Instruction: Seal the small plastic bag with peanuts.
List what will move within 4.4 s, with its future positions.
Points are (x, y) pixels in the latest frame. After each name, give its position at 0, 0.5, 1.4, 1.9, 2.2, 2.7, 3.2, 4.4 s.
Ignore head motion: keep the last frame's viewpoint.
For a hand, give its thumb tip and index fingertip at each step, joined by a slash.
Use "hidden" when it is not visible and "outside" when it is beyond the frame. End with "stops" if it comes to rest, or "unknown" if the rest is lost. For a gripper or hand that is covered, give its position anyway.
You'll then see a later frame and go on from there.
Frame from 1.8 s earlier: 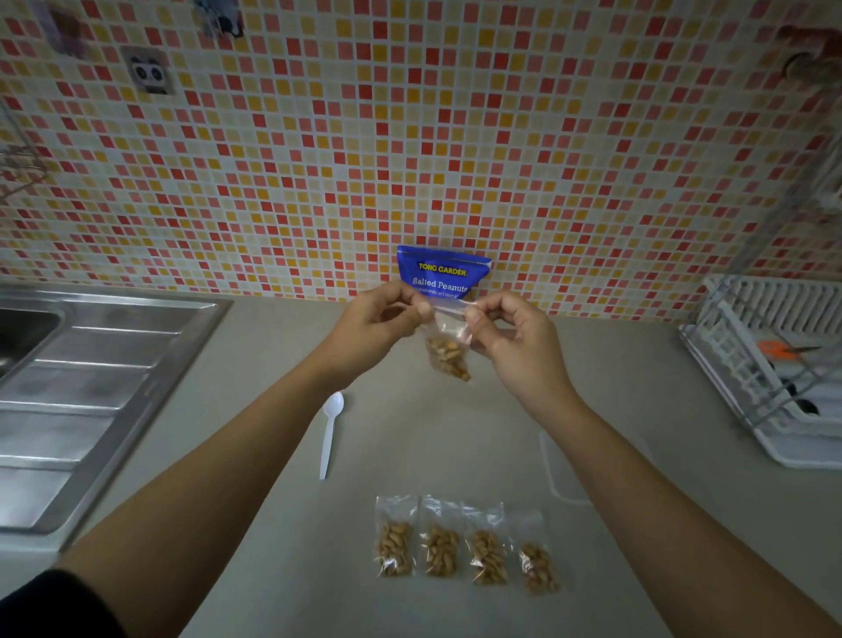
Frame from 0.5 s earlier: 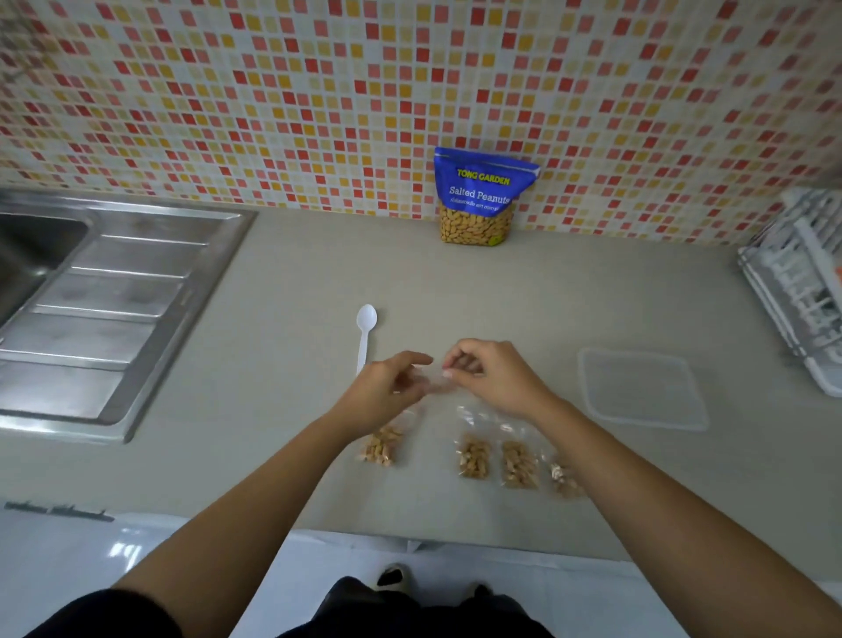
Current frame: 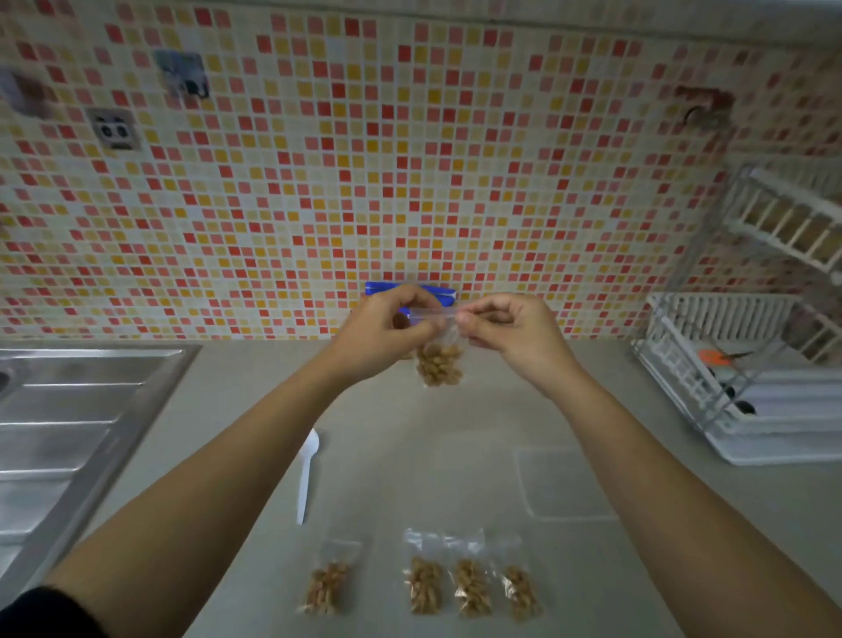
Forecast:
small clear bag of peanuts: (438, 353) (463, 318) (468, 342) (422, 421) (384, 540) (390, 569) stops
small clear bag of peanuts: (424, 576) (424, 576) (424, 576) (424, 576) (424, 576) (424, 576) (425, 575) (472, 330)
left hand: (445, 320)/(443, 316) (463, 291)/(465, 286) (455, 307)/(451, 311) (401, 384)/(398, 386) (365, 503)/(368, 509) (369, 519)/(368, 500) (423, 534)/(418, 519) (477, 296)/(475, 295)
right hand: (459, 319)/(459, 312) (469, 296)/(471, 295) (468, 316)/(468, 319) (438, 387)/(440, 390) (405, 508)/(408, 512) (423, 513)/(423, 507) (442, 535)/(441, 529) (486, 303)/(483, 298)

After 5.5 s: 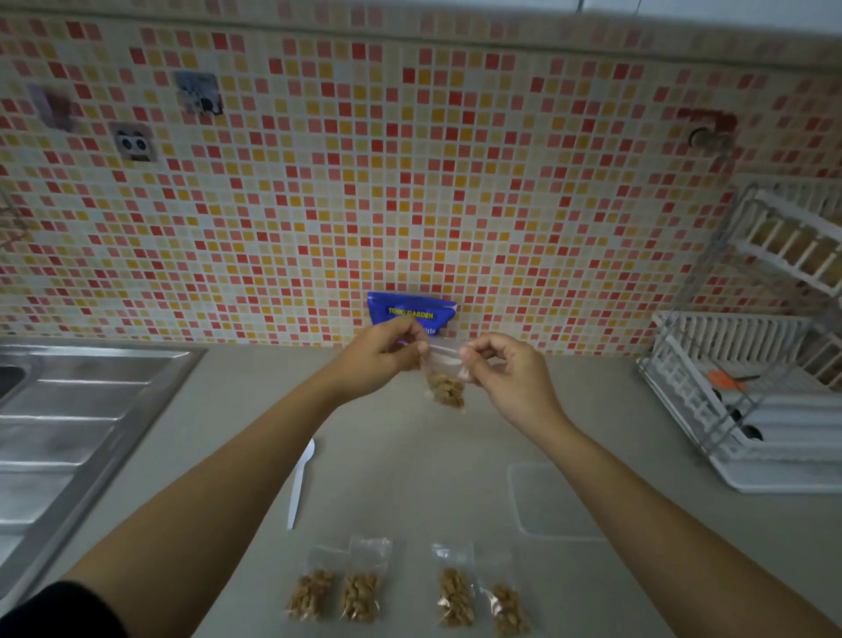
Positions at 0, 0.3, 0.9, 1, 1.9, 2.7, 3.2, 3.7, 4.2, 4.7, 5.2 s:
small clear bag of peanuts: (446, 378) (417, 506) (414, 584) stops
small clear bag of peanuts: (455, 588) (455, 588) (455, 588) (455, 588) (463, 450) (447, 341) (440, 349) (460, 422) (460, 583) (462, 597) (462, 597)
left hand: (425, 347)/(425, 352) (399, 471)/(402, 478) (412, 538)/(411, 519) (430, 541)/(430, 517) (455, 427)/(463, 423) (455, 310)/(450, 309) (432, 309)/(429, 313) (449, 403)/(448, 394) (456, 564)/(451, 544) (478, 549)/(474, 531) (497, 561)/(489, 555)
right hand: (461, 350)/(463, 353) (434, 482)/(438, 480) (453, 541)/(448, 521) (464, 542)/(460, 522) (473, 426)/(475, 421) (455, 312)/(455, 315) (450, 318)/(450, 321) (478, 390)/(478, 394) (469, 547)/(469, 551) (508, 575)/(514, 563) (514, 586)/(521, 584)

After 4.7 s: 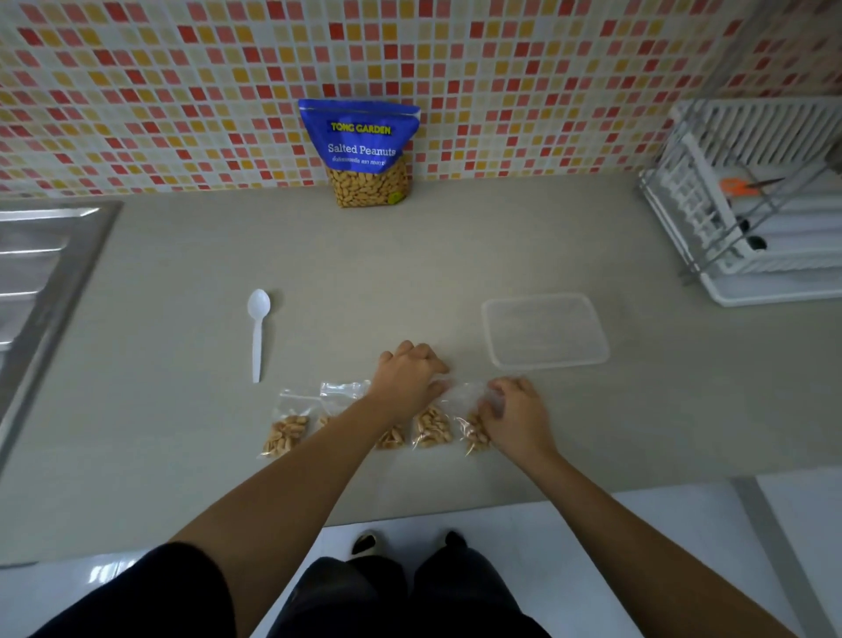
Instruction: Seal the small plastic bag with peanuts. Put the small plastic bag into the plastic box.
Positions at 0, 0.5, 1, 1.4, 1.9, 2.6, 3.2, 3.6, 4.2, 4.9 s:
small clear bag of peanuts: (474, 428) (488, 425) (432, 282) (258, 132) (274, 138) (314, 176) (449, 375) (477, 423) stops
clear plastic box: (543, 333) (543, 333) (543, 333) (543, 333) (543, 333) (543, 333) (543, 333) (543, 333) (543, 333) (394, 307)
clear plastic lid: (545, 330) (545, 330) (545, 330) (545, 330) (545, 330) (545, 330) (545, 330) (545, 330) (545, 330) (393, 302)
left hand: (451, 381)/(449, 365) (471, 389)/(463, 384) (425, 231)/(432, 225) (329, 94)/(330, 95) (333, 90)/(330, 97) (320, 118)/(317, 130) (434, 337)/(429, 342) (457, 382)/(452, 379) (483, 327)/(474, 336) (340, 315)/(335, 299)
right hand: (482, 399)/(488, 389) (487, 408)/(494, 406) (455, 231)/(454, 228) (348, 101)/(346, 93) (338, 91)/(332, 98) (363, 123)/(360, 131) (458, 354)/(466, 343) (484, 401)/(488, 387) (603, 317)/(622, 321) (438, 296)/(448, 286)

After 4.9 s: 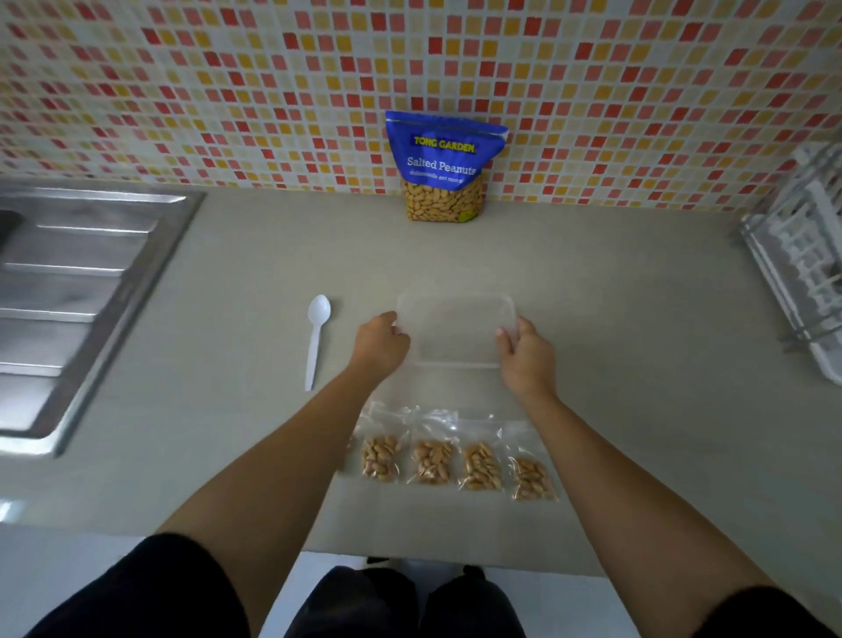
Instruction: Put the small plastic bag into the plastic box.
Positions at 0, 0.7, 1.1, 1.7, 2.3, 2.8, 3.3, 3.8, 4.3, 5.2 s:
small clear bag of peanuts: (347, 453) (347, 453) (347, 453) (347, 453) (347, 453) (347, 453) (347, 453) (338, 441) (340, 443) (324, 436)
clear plastic box: (455, 334) (442, 345) stops
clear plastic lid: (455, 330) (441, 340) (441, 339) (454, 263) (449, 275) stops
left hand: (398, 335)/(395, 317) (383, 336)/(381, 323) (381, 331)/(379, 334) (382, 261)/(382, 246) (395, 274)/(398, 264) (376, 268)/(380, 258) (322, 429)/(312, 418) (336, 441)/(321, 426) (335, 442)/(323, 436) (311, 434)/(314, 430)
right hand: (503, 328)/(513, 318) (492, 338)/(505, 330) (493, 340)/(511, 326) (517, 281)/(524, 255) (502, 287)/(501, 281) (508, 270)/(510, 262) (373, 429)/(389, 409) (372, 432)/(387, 411) (374, 421)/(384, 412) (368, 450)/(371, 416)

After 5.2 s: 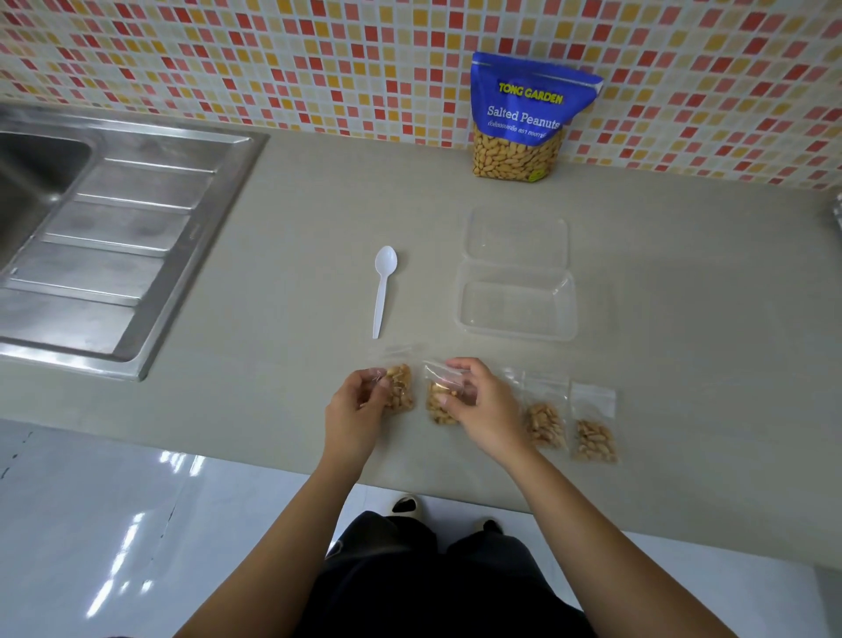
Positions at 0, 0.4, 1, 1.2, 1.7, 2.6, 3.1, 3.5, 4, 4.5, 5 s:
small clear bag of peanuts: (397, 381) (456, 306) (485, 305) (486, 305) (483, 305) (476, 304) stops
small clear bag of peanuts: (443, 395) (511, 308) (509, 312) (508, 311) (503, 311) (513, 306) (513, 306) hidden hidden hidden hidden
small clear bag of peanuts: (499, 407) (499, 407) (499, 407) (499, 407) (499, 407) (501, 410) (506, 370) (512, 304) stops
small clear bag of peanuts: (545, 416) (545, 416) (545, 416) (545, 416) (545, 416) (538, 410) (556, 381) (548, 308) stops
small clear bag of peanuts: (595, 430) (595, 430) (595, 430) (595, 430) (595, 430) (595, 430) (595, 430) (595, 430) (595, 430) (598, 430) (589, 408)
left hand: (385, 379)/(388, 375) (437, 298)/(441, 292) (475, 285)/(465, 265) (473, 286)/(471, 273) (468, 301)/(464, 302) (498, 403)/(479, 393) (499, 356)/(496, 352) (510, 298)/(504, 297) (512, 295)/(492, 287) (585, 405)/(561, 401) (571, 401)/(575, 396)
right hand: (438, 399)/(443, 367) (515, 307)/(521, 286) (515, 306)/(535, 280) (515, 305)/(533, 277) (509, 307)/(511, 302) (540, 407)/(554, 411) (564, 374)/(583, 359) (549, 304)/(567, 294) (553, 304)/(552, 295) (616, 390)/(617, 387) (607, 375)/(609, 372)

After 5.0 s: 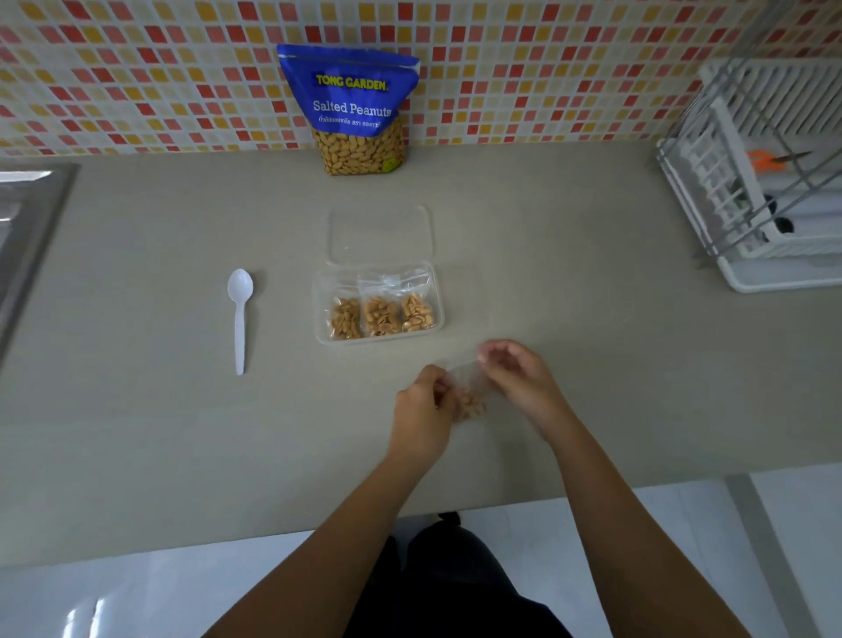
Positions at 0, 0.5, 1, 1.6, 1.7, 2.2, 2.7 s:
small clear bag of peanuts: (466, 393) (356, 307) (362, 310) (354, 319) (354, 319) hidden hidden
clear plastic lid: (379, 234) (379, 234) (379, 234) (381, 232) (380, 234) (378, 277) (374, 305)
left hand: (448, 391)/(450, 386) (328, 296)/(331, 291) (340, 332)/(347, 330) (326, 222)/(318, 231) (327, 226)/(321, 236) (320, 269)/(309, 251) (307, 302)/(303, 280)
right hand: (478, 357)/(478, 354) (430, 283)/(438, 264) (438, 292)/(440, 262) (433, 226)/(441, 215) (424, 226)/(432, 216) (432, 254)/(437, 238) (426, 289)/(428, 262)

